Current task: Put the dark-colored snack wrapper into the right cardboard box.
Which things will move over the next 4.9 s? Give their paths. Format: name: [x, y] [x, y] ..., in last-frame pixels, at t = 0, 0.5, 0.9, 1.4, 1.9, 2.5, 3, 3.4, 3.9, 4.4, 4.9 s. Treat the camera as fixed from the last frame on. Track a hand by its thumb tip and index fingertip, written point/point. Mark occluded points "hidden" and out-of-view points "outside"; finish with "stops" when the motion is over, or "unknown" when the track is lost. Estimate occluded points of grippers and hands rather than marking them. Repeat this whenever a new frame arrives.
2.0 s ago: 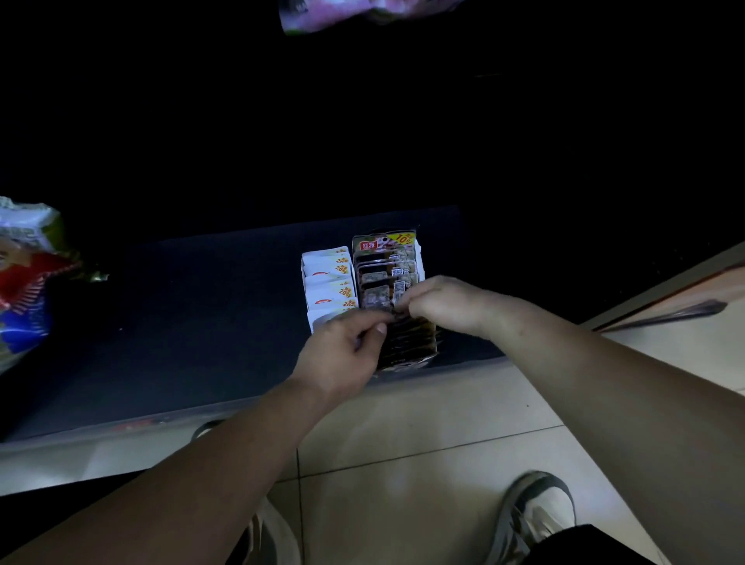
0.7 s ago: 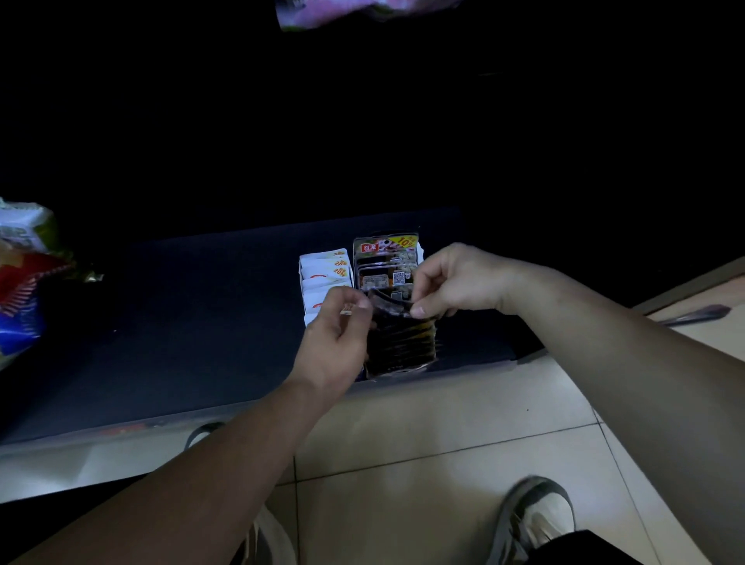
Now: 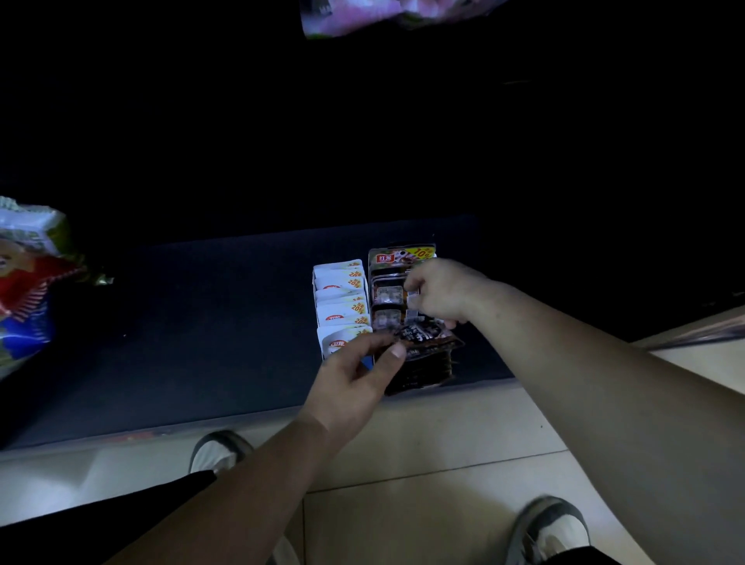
small stack of dark snack packets: [419, 331] [410, 322] [413, 333] [416, 339] [419, 313] [408, 324] [442, 292] [442, 274] [414, 342] [410, 332] [414, 351]
left hand: [399, 342]/[401, 344] [394, 320]/[389, 344] [392, 339]/[407, 334] [383, 363]/[390, 349] [389, 354]/[383, 312] [383, 317]/[381, 320] [376, 339]/[379, 324] [382, 367]/[377, 344] [364, 353]/[375, 333] [381, 339]/[378, 331] [383, 345]/[379, 344]
right hand: [412, 300]/[406, 291] [433, 309]/[431, 314] [431, 314]/[435, 323] [426, 329]/[447, 309] [447, 304]/[450, 279] [437, 313]/[434, 291] [460, 283]/[479, 271] [466, 272]/[488, 257] [432, 321]/[435, 312] [436, 314]/[438, 307] [435, 335]/[441, 327]

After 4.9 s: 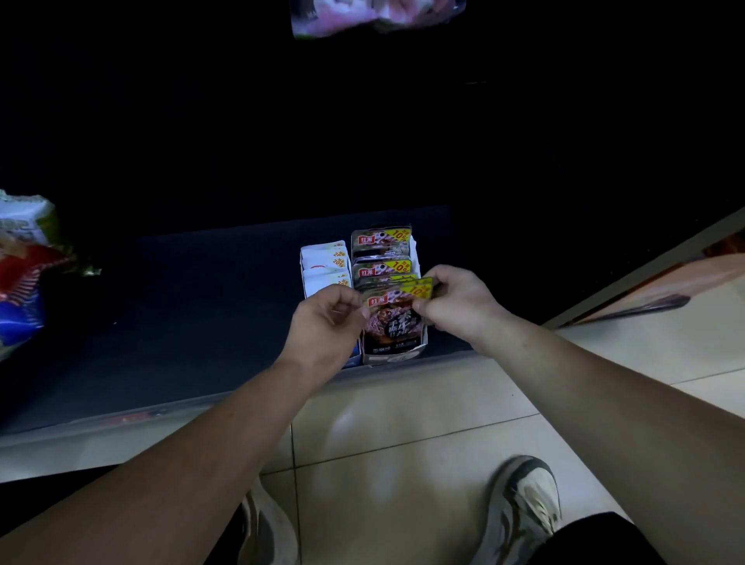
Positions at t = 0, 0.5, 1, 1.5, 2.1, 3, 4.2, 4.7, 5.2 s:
small stack of dark snack packets: [395, 317] [388, 296] [384, 288] [386, 291] [387, 298] hidden hidden hidden hidden
left hand: [367, 311]/[364, 311] [368, 318]/[379, 315] [370, 316]/[371, 283] [377, 316]/[383, 313] [369, 312]/[369, 289] [370, 311]/[375, 292] [372, 305]/[379, 298] [370, 307]/[378, 296] [377, 305]/[378, 288]
right hand: [413, 304]/[418, 295] [409, 297]/[396, 266] [428, 301]/[407, 296] [401, 281]/[405, 277] [409, 291]/[410, 297] [411, 283]/[405, 289] [399, 264]/[387, 236] [389, 267]/[388, 258] [398, 236]/[389, 230]

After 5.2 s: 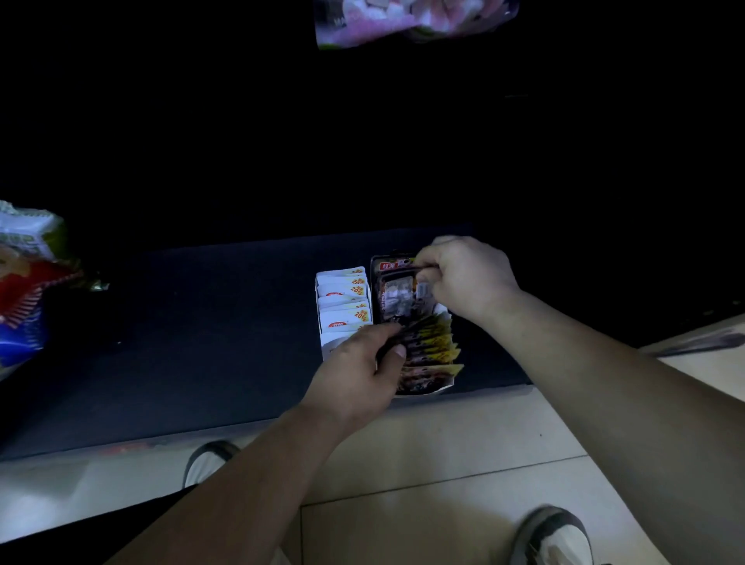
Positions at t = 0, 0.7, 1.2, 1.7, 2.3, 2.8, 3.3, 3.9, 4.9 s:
small stack of dark snack packets: [405, 296] [401, 306] [416, 309] [418, 319] [412, 310] [408, 312] [411, 302] [432, 333] [425, 254]
left hand: [398, 344]/[399, 323] [399, 343]/[399, 359] [387, 298]/[408, 271] [392, 318]/[396, 312] [383, 296]/[384, 298] [384, 308]/[376, 287] [387, 298]/[396, 299] [370, 354]/[408, 347] [370, 372]/[403, 337]
right hand: [423, 264]/[413, 257] [434, 311]/[417, 311] [446, 291]/[432, 308] [453, 296]/[446, 296] [440, 301]/[447, 303] [432, 311]/[447, 313] [443, 294]/[447, 303] [438, 329]/[444, 298] [443, 261]/[447, 255]

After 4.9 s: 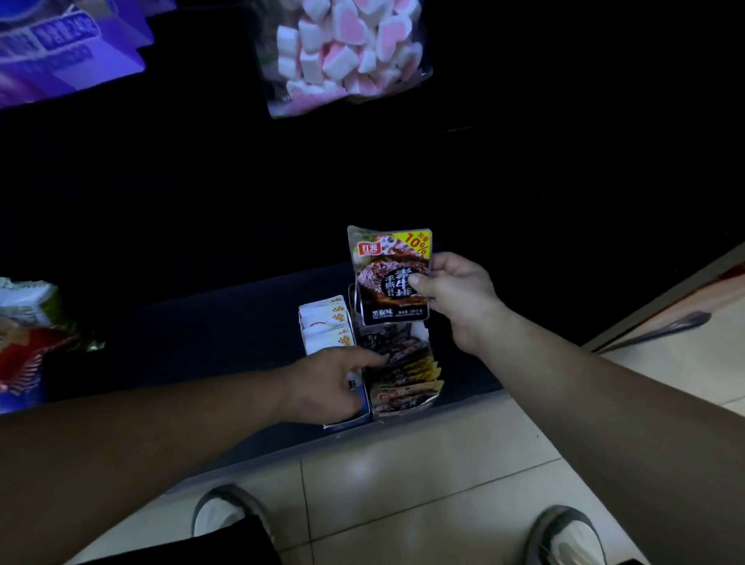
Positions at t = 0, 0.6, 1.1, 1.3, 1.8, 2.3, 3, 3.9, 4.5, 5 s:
small stack of dark snack packets: [392, 276] [390, 299] [393, 325] [397, 330] [393, 317] [402, 344] hidden hidden hidden hidden
dark snack packet: hidden hidden hidden hidden hidden [386, 314] [384, 324] [392, 316] [394, 315] [412, 341]
dark snack packet: hidden hidden hidden hidden hidden hidden hidden [389, 305] [378, 298] [363, 291]
left hand: [356, 391]/[385, 355] [361, 393]/[388, 355] [364, 329]/[348, 325] [371, 326]/[374, 306] [370, 321]/[367, 314] [389, 346]/[393, 335] [361, 359]/[382, 347] [367, 307]/[367, 317] [366, 315]/[364, 315] [338, 293]/[340, 298]
right hand: [411, 281]/[413, 275] [411, 302]/[413, 296] [405, 328]/[399, 325] [407, 338]/[400, 332] [420, 322]/[411, 300] [434, 332]/[412, 308] [403, 313]/[401, 292] [417, 296]/[416, 286] [416, 305]/[415, 297] [439, 342]/[418, 330]

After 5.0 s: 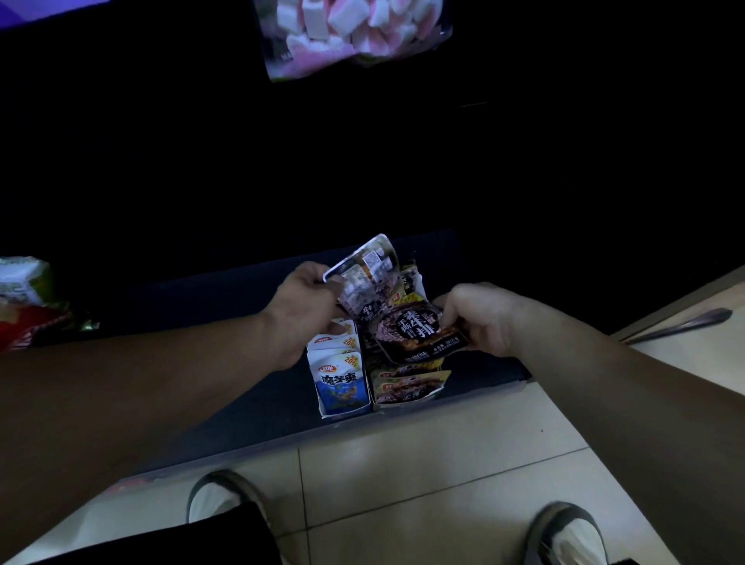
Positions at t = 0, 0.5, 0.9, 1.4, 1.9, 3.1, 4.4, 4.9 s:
dark snack packet: [417, 331] [426, 344] [452, 347] [438, 313] [406, 319] [388, 295] hidden hidden
dark snack packet: [365, 277] [381, 277] [379, 270] [455, 290] [416, 280] [387, 285] hidden hidden
left hand: [340, 279]/[341, 284] [348, 269]/[347, 271] [350, 272]/[348, 249] [371, 340]/[413, 325] [377, 304]/[367, 270] [362, 334]/[379, 293] [348, 346]/[375, 315] [356, 361]/[378, 329]
right hand: [445, 333]/[423, 320] [437, 333]/[434, 325] [468, 334]/[460, 325] [487, 303]/[454, 284] [427, 301]/[418, 282] [419, 298]/[405, 270] [421, 292]/[411, 291] [440, 285]/[423, 277]

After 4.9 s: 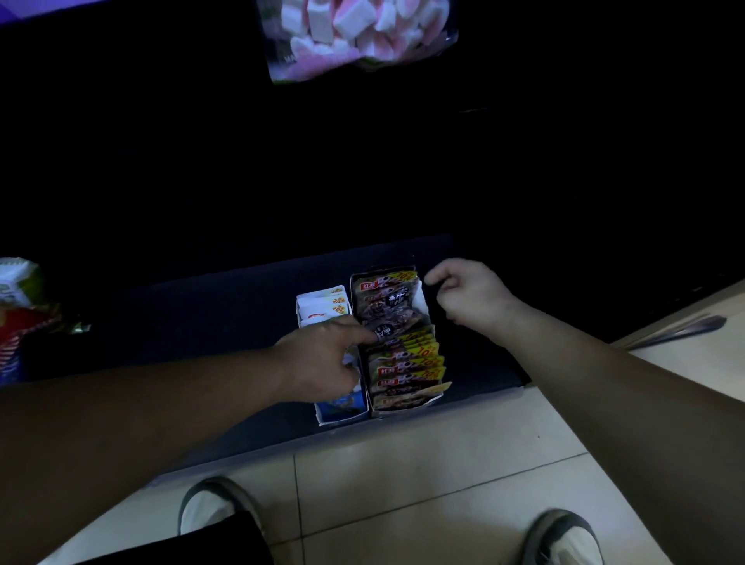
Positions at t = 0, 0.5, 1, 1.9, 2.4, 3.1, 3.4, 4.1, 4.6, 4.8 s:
dark snack packet: [389, 311] [388, 311] [392, 308] [406, 315] [432, 266] [383, 293] [384, 286] [383, 279] stops
left hand: [355, 368]/[377, 336] [348, 368]/[377, 331] [351, 331]/[360, 322] [371, 348]/[383, 308] [371, 356]/[388, 313] [363, 354]/[377, 320] [352, 347]/[374, 327] [370, 347]/[375, 323] [372, 342]/[376, 308] [360, 329]/[367, 303]
right hand: [440, 292]/[423, 283] [408, 295]/[406, 281] [417, 299]/[414, 299] [408, 287]/[423, 276] [451, 262]/[450, 247] [408, 272]/[397, 248] [420, 277]/[413, 246] [434, 284]/[429, 252] [418, 287]/[409, 285] [421, 297]/[409, 303]

